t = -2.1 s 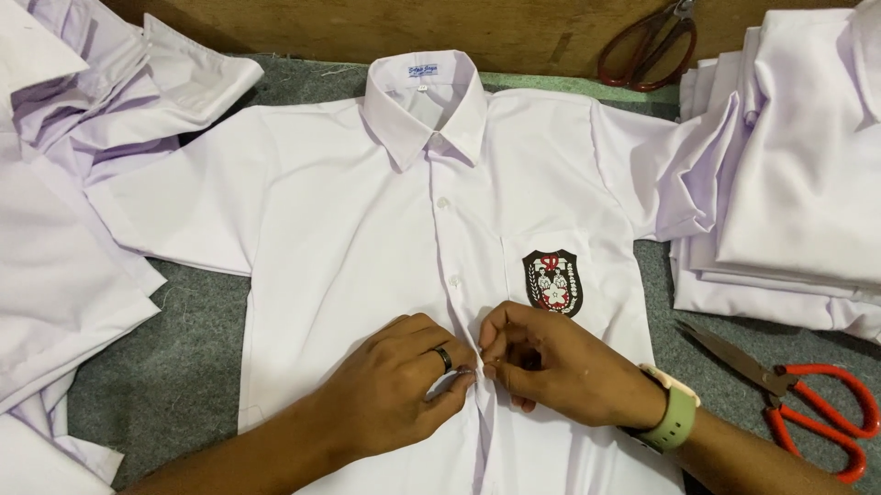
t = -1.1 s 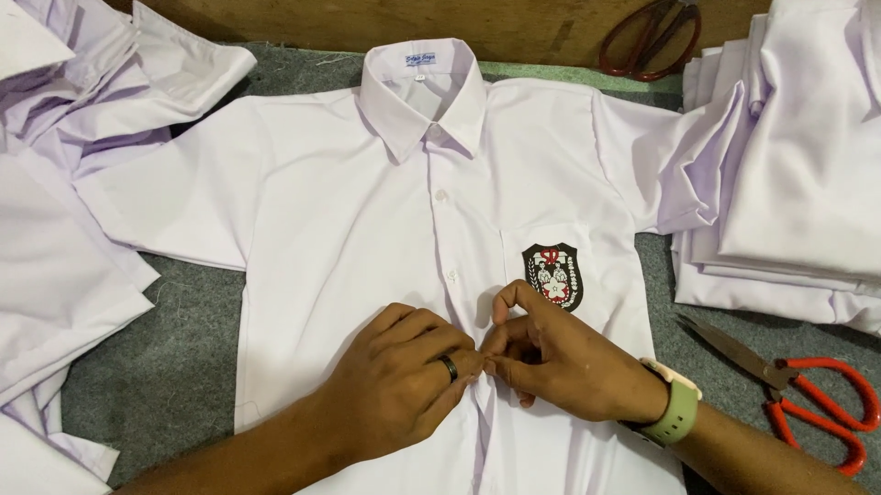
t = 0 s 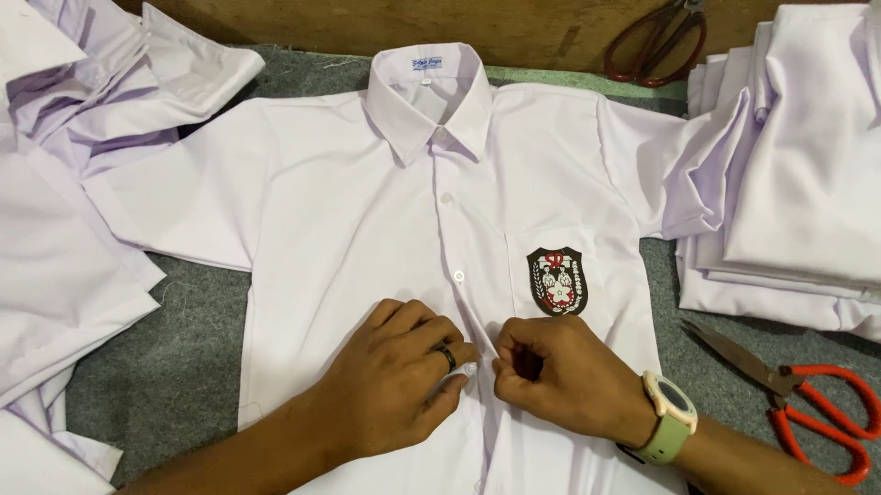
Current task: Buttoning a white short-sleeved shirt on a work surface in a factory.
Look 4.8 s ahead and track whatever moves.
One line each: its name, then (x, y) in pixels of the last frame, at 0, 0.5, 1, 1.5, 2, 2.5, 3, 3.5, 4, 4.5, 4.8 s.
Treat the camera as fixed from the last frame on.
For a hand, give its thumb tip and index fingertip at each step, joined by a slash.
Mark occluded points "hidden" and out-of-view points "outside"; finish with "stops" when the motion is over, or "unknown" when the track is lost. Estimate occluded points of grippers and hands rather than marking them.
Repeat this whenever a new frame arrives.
left hand: (464, 377)/(474, 358) (468, 368)/(467, 362) (469, 369)/(475, 363) (469, 371)/(476, 363) (466, 369)/(468, 359) (466, 369)/(466, 358) (456, 370)/(477, 366) (466, 383)/(466, 388) (465, 368)/(442, 356) (466, 368)/(432, 350) (468, 368)/(427, 347)
right hand: (502, 373)/(518, 377) (485, 371)/(488, 363) (493, 371)/(486, 377) (490, 369)/(488, 373) (486, 365)/(480, 373) (487, 365)/(480, 372) (480, 383)/(483, 379) (470, 389)/(473, 367) (470, 391)/(474, 365) (472, 388)/(476, 367) (479, 383)/(475, 367)

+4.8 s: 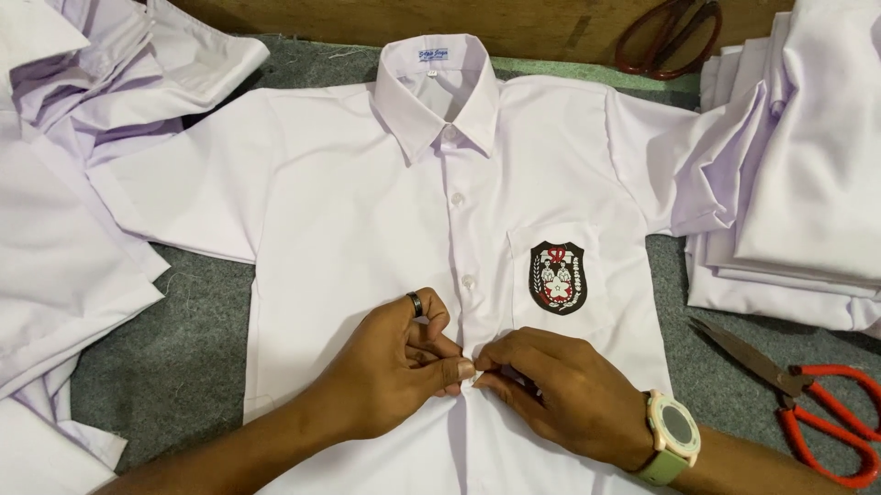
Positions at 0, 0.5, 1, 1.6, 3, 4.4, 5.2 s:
left hand: (473, 365)/(432, 344) (465, 378)/(459, 367) (456, 364)/(475, 367) (468, 369)/(467, 375) (460, 375)/(453, 347) (466, 419)/(473, 337) (476, 462)/(531, 375)

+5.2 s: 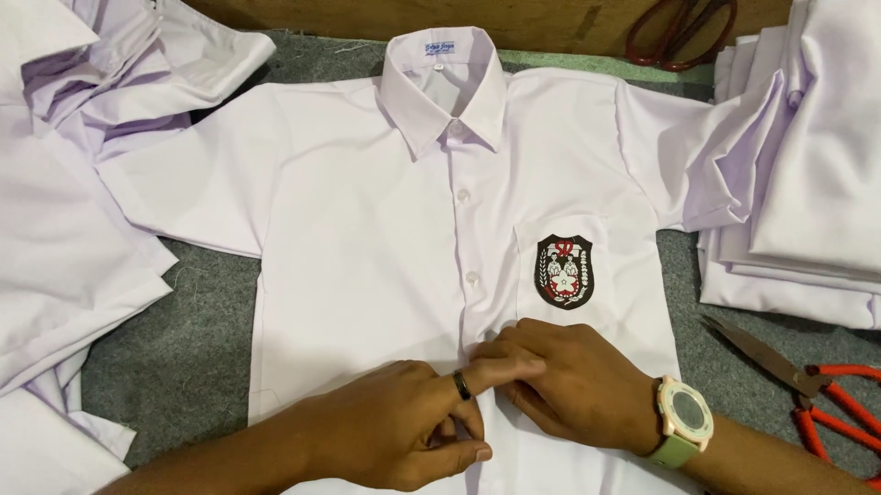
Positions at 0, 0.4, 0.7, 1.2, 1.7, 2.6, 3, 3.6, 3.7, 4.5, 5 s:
left hand: (479, 458)/(536, 372) (484, 469)/(502, 476) (481, 477)/(513, 480) (474, 479)/(452, 484) (473, 468)/(464, 471) (487, 449)/(508, 456) (480, 442)/(456, 467) (489, 454)/(490, 460) (490, 453)/(493, 459) (485, 445)/(488, 457) (483, 451)/(486, 461)
right hand: (498, 380)/(488, 365) (493, 382)/(466, 362) (493, 378)/(467, 361) (493, 381)/(463, 356) stops

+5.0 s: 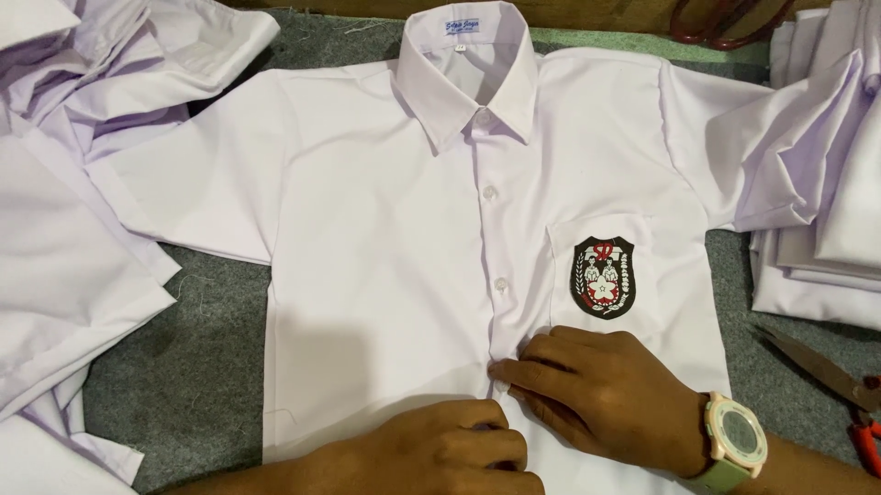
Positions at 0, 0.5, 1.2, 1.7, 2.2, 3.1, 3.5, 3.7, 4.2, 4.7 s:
white short-sleeved shirt with pocket badge: (501, 285) (500, 285) (499, 284) (498, 282) (498, 283) (499, 279) (497, 281) (497, 281) (490, 234) (487, 266)
left hand: (520, 482)/(521, 488) (514, 484)/(511, 490) (486, 453)/(462, 445) (493, 487)/(457, 492) (500, 488)/(463, 490) (489, 358)/(511, 333) (351, 156)/(351, 99) (326, 101)/(306, 58) outside/(222, 37) (459, 255)/(447, 226)
right hand: (519, 391)/(495, 369) (516, 394)/(495, 370) (523, 391)/(496, 370) (515, 396)/(489, 359) (510, 396)/(493, 373) (519, 395)/(507, 374) (618, 213)/(613, 175) (637, 95)/(647, 38) outside (556, 248)/(569, 233)

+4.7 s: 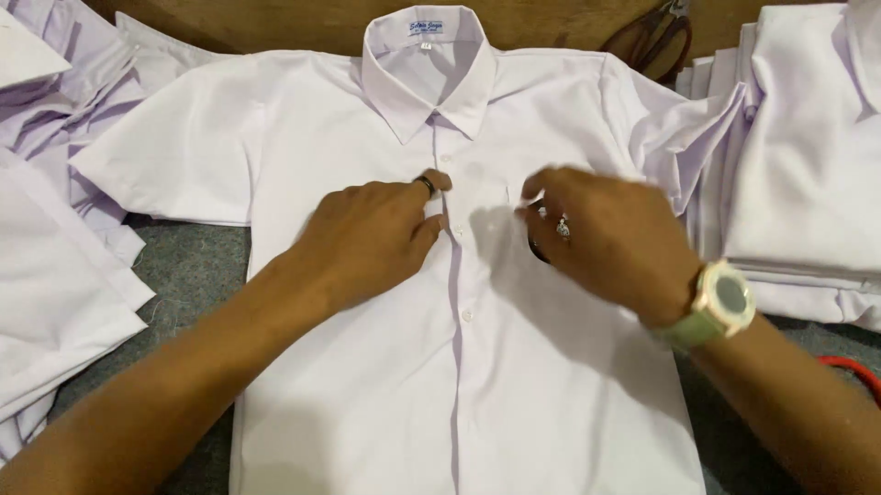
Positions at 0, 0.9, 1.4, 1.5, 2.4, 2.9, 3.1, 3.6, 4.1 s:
left hand: (432, 216)/(421, 196) (453, 116)/(439, 114) (423, 92)/(457, 87) (429, 84)/(456, 84) (479, 261)/(479, 199) (466, 231)/(468, 227) (463, 228)/(464, 218) (465, 231)/(464, 214) (460, 224)/(457, 230)

